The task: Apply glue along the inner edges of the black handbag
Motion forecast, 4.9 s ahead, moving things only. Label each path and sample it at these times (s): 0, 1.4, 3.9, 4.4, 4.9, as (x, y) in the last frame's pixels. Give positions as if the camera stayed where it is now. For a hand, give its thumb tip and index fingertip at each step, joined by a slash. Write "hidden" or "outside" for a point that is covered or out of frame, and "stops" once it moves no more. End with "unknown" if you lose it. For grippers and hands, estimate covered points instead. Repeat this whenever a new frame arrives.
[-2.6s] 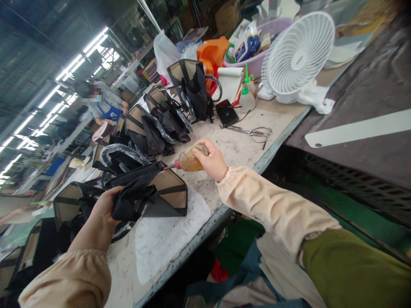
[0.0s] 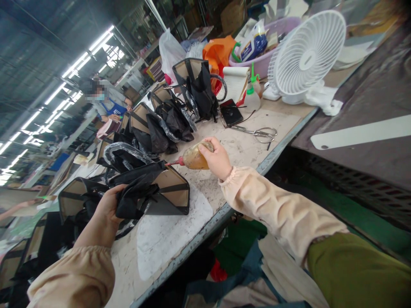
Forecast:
black handbag with tan side panels: (155, 189) (155, 189) (158, 245) (157, 244) (153, 245)
amber glue bottle with red nozzle: (196, 157) (196, 157) (242, 148) (232, 161) (232, 161)
crumpled white tissue: hidden hidden (230, 166) (223, 176) (199, 227)
left hand: (131, 188)/(133, 186) (132, 189)/(133, 186) (150, 290)/(150, 293) (153, 291)/(154, 292) (150, 294)/(148, 297)
right hand: (200, 146)/(202, 145) (199, 147)/(200, 146) (238, 158)/(252, 147) (224, 183)/(224, 170) (195, 238)/(192, 230)

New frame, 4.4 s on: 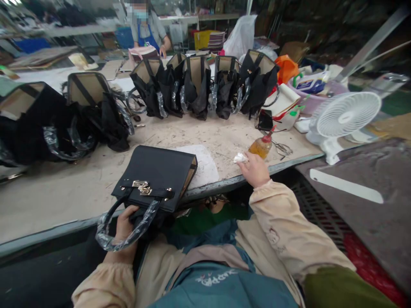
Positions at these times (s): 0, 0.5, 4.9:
black handbag with tan side panels: (156, 177) (158, 175) (129, 138)
crumpled white tissue: (240, 158) (201, 183) (220, 157)
left hand: (139, 208)/(138, 210) (140, 208)/(139, 208) (112, 180)/(119, 181)
right hand: (240, 162)/(244, 153) (203, 185)/(201, 180) (223, 157)/(221, 157)

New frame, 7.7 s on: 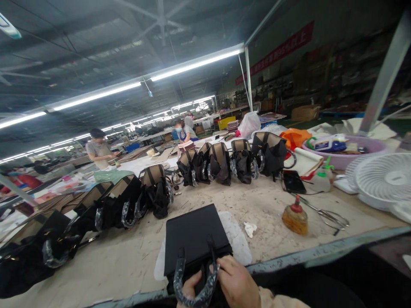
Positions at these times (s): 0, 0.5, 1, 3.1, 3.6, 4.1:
black handbag with tan side panels: (195, 240) (192, 239) (186, 229) (183, 236) (171, 233) (172, 232)
right hand: (219, 273)/(215, 277) (210, 277)/(208, 280) unknown

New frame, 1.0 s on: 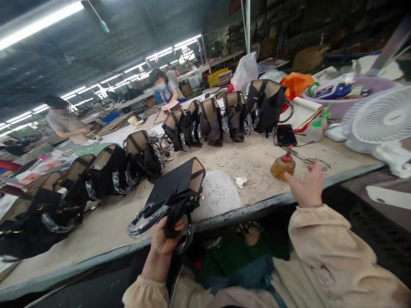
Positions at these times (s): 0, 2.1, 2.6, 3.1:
black handbag with tan side panels: (178, 188) (176, 194) (163, 193) (165, 193)

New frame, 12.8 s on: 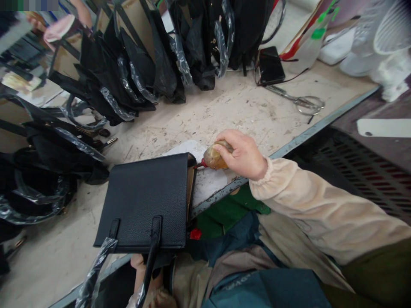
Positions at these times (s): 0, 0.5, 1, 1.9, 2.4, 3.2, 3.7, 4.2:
black handbag with tan side panels: hidden hidden (137, 209) (131, 219) (136, 203) (132, 197) (130, 194) (130, 192)
amber glue bottle with red nozzle: (217, 156) (216, 155) (215, 163) (207, 180) (205, 181) (205, 179) (206, 181) (205, 166)
right hand: (215, 146)/(214, 145) (214, 147)/(213, 146) (212, 152)/(212, 150) (201, 168)/(202, 167) (200, 173)/(200, 173) (204, 176)/(203, 175) (204, 176)/(203, 175) (206, 164)/(204, 161)

